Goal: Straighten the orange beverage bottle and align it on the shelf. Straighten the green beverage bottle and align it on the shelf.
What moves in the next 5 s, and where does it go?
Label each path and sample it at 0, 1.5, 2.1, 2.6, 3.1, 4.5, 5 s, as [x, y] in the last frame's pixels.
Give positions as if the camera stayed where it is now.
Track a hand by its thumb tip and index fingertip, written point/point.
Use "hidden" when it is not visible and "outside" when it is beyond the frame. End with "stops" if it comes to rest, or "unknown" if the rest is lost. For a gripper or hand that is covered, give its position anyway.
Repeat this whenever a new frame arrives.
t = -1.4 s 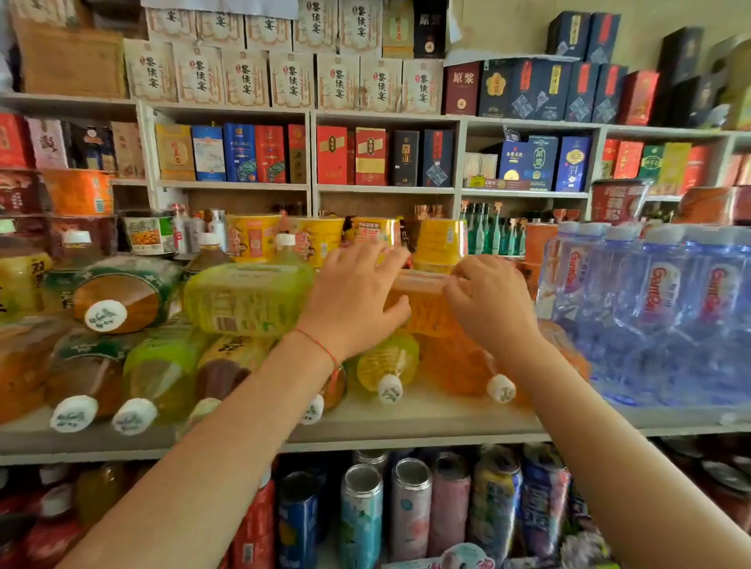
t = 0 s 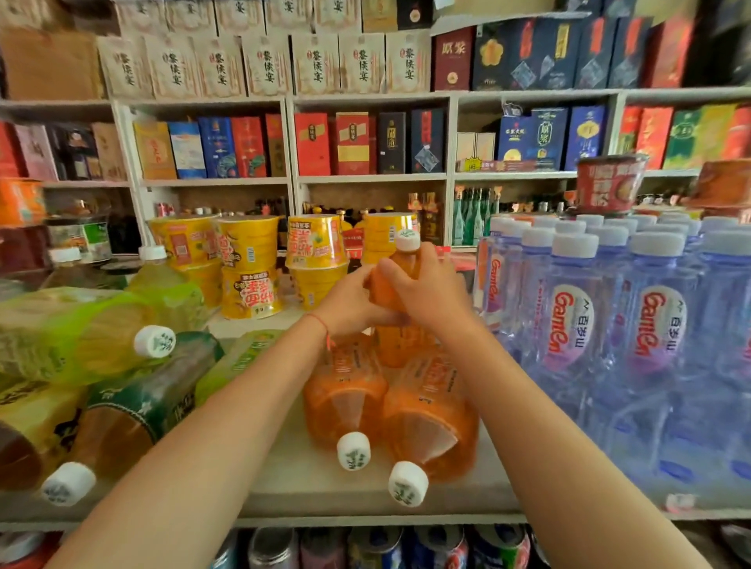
orange tea bottle: [429, 411] [436, 389] [436, 364] [440, 359] stops
orange tea bottle: [346, 393] [352, 402] [348, 390] [339, 384] [346, 357] [371, 338] [371, 338]
light green tea bottle: [241, 364] [241, 364] [241, 364] [241, 364] [241, 364] [210, 375] [258, 360]
left hand: [406, 323]/[397, 278] [374, 393]/[375, 367] [370, 390]/[376, 366] [303, 384]/[341, 352] [367, 367]/[332, 313] [238, 394]/[217, 363] [283, 413]/[223, 308]
right hand: [382, 259]/[408, 252] [371, 396]/[395, 354] [419, 290]/[436, 254] [341, 418]/[357, 384] [324, 268]/[344, 264] [231, 429]/[229, 347] [230, 345]/[283, 277]

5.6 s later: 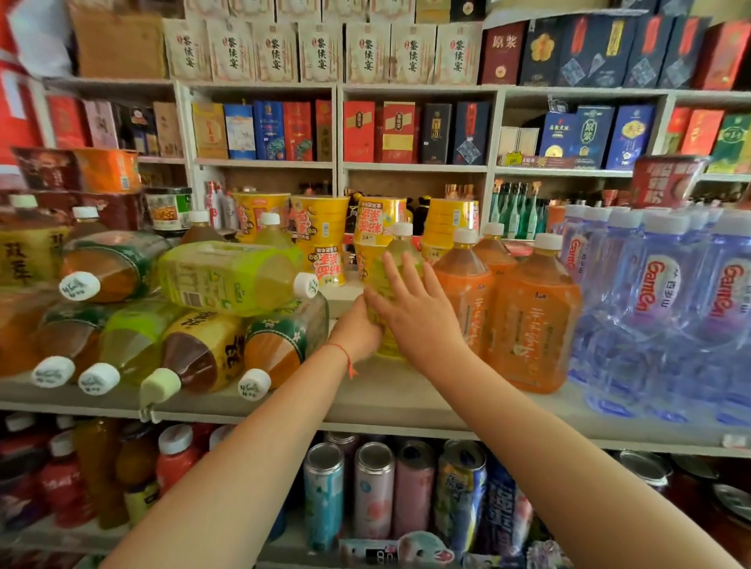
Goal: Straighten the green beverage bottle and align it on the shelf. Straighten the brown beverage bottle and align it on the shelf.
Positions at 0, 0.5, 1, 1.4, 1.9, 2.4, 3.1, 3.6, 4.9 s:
light green tea bottle: [393, 282] [366, 269] stops
light green tea bottle: [232, 278] [235, 276] [250, 258] [319, 240] [332, 274] [297, 257] stops
brown tea bottle with dark green label: [284, 340] [284, 340] [284, 340] [284, 340] [284, 340] [284, 340] [293, 323] [343, 305] [380, 303]
yellow label tea bottle: [199, 350] [199, 350] [199, 350] [199, 350] [199, 350] [199, 350] [199, 350] [199, 350] [190, 336]
left hand: [384, 321]/[378, 294] [285, 291]/[267, 248] [264, 288]/[255, 218] [342, 275]/[337, 213] [357, 277]/[348, 260] [303, 271]/[306, 270] [276, 374]/[283, 280] [334, 314]/[332, 246] [229, 335]/[224, 303]
right hand: [384, 316]/[362, 276] [301, 285]/[309, 271] [299, 226]/[306, 242] [338, 205]/[364, 213] [336, 215]/[350, 224] [317, 265]/[312, 262] [274, 356]/[312, 284] [341, 267]/[372, 249] [235, 392]/[237, 297]

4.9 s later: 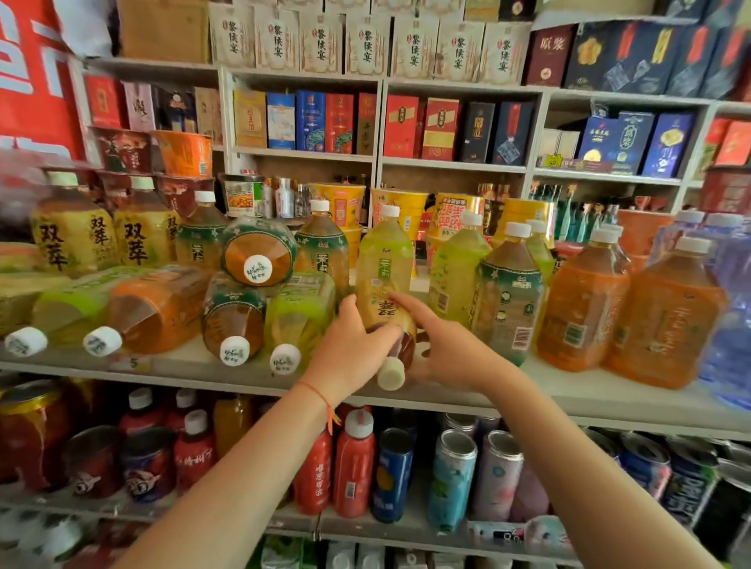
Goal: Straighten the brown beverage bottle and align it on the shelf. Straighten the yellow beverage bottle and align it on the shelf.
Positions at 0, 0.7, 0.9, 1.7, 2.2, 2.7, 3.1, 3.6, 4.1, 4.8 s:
yellow label tea bottle: [387, 323] [432, 284] stops
light green tea bottle: [298, 314] [298, 314] [298, 314] [292, 325] [314, 304] [366, 292] [378, 287] stops
brown tea bottle with dark green label: [258, 252] [258, 252] [258, 252] [261, 252] [256, 249] [256, 250] [253, 251] [264, 243] [285, 282] [297, 266]
left hand: [402, 323]/[373, 292] [437, 271]/[417, 247] [435, 262]/[418, 253] [278, 278]/[270, 226] [274, 266]/[268, 228] [276, 268]/[270, 231] [271, 267]/[265, 229] [266, 248]/[266, 208] [300, 223]/[298, 225] [239, 251]/[248, 250]
right hand: [393, 379]/[389, 287] [441, 244]/[452, 227] [442, 246]/[462, 225] [257, 385]/[275, 282] [283, 292]/[289, 278] [355, 222]/[374, 227] [281, 302]/[286, 272] [243, 272]/[291, 204] [262, 262]/[310, 238] [276, 314]/[266, 282]

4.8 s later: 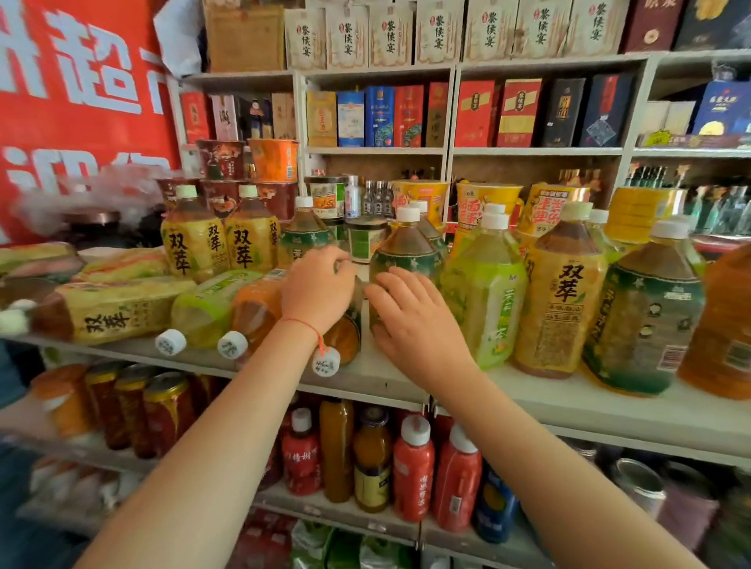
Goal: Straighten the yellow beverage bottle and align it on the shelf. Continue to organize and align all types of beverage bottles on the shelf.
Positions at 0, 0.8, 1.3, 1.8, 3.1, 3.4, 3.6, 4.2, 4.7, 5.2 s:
brown tea bottle with dark green label: [337, 326] [318, 283] [332, 271] [343, 235] stops
orange tea bottle: [258, 309] [258, 309] [258, 309] [267, 314] [271, 271] [329, 295] [330, 295] [350, 291] stops
light green tea bottle: [211, 307] [211, 307] [211, 307] [211, 307] [211, 307] [211, 307] [211, 307] [216, 302] [219, 298] [240, 266]
left hand: [344, 257]/[350, 255] [322, 236]/[343, 245] [334, 240]/[344, 217] [301, 266]/[311, 245] [258, 292]/[270, 243] [321, 292]/[310, 240] [312, 286]/[312, 236] [203, 307]/[204, 277] [189, 289]/[212, 264] [248, 281]/[229, 225]
right hand: [384, 322]/[374, 290] [332, 268]/[348, 239] [332, 227]/[352, 233] [314, 278]/[311, 256] [260, 227]/[269, 241] [316, 222]/[330, 240] [317, 232]/[334, 203] [186, 339]/[240, 278] [199, 320]/[232, 269] [215, 240]/[266, 225]

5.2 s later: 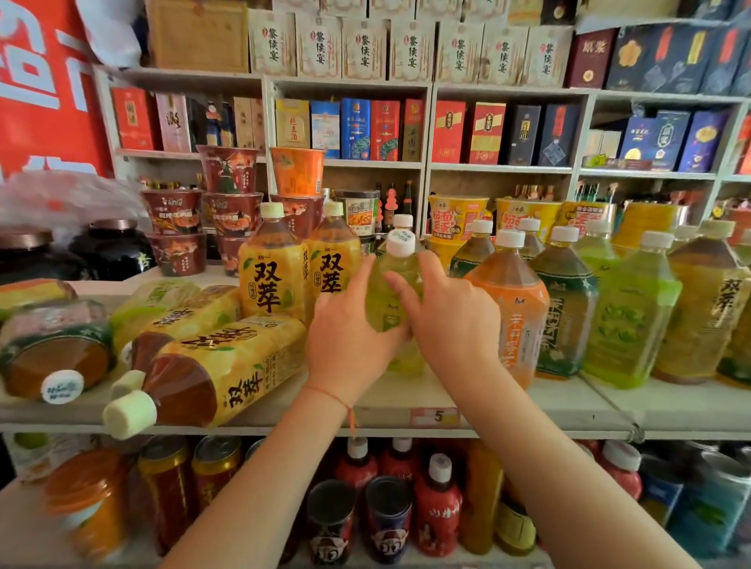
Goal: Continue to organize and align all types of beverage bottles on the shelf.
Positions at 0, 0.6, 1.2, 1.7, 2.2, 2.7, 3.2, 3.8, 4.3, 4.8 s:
light green tea bottle: [397, 299] [423, 284] [413, 299] stops
yellow label tea bottle: [214, 373] [214, 373] [215, 373] [243, 317] [342, 301] stops
yellow label tea bottle: [182, 326] [182, 326] [190, 321] [196, 317] [196, 314] [190, 329] [198, 304] [272, 300] [283, 301] [283, 301]
left hand: [416, 317]/[371, 251] [405, 310]/[394, 260] [214, 319]/[214, 329] [211, 333]/[218, 318] [208, 343]/[218, 323] [183, 373]/[185, 308] [160, 291]/[178, 271] [273, 347]/[247, 302] [107, 282]/[120, 287] [114, 316]/[129, 274]
right hand: [388, 272]/[422, 250] [410, 312]/[407, 287] [210, 427]/[219, 333] [202, 347]/[263, 284] [311, 275]/[380, 258] [199, 385]/[189, 297] [143, 322]/[213, 265] [227, 288]/[293, 245] [146, 338]/[151, 319] [130, 306]/[144, 293]

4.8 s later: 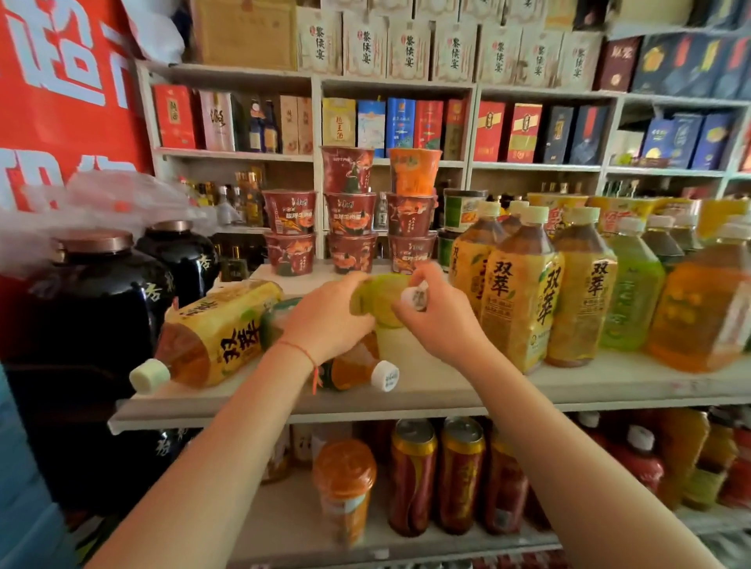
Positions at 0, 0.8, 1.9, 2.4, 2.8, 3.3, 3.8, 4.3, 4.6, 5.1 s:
light green tea bottle: [387, 299] [436, 299] [443, 290] stops
brown tea bottle with dark green label: [334, 352] [334, 352] [336, 324] [341, 286] [334, 281] [310, 281] [310, 281] [310, 281] [310, 281] [348, 279]
yellow label tea bottle: [214, 334] [214, 334] [214, 334] [214, 334] [214, 334] [216, 336] [229, 285] [248, 277] [243, 263] [241, 276]
left hand: [383, 310]/[377, 271] [394, 284]/[397, 269] [348, 336]/[329, 294] [332, 260]/[317, 256] [326, 298]/[332, 289] [217, 304]/[225, 306] [203, 277]/[212, 243] [271, 298]/[208, 236] [263, 296]/[207, 237] [364, 324]/[344, 288]
right hand: [397, 301]/[410, 289] [423, 246]/[431, 239] [384, 285]/[372, 297] [357, 290]/[369, 263] [336, 306]/[361, 261] [212, 389]/[213, 291] [197, 252]/[256, 237] [245, 269]/[280, 245] [318, 263]/[358, 216] [380, 261]/[389, 238]

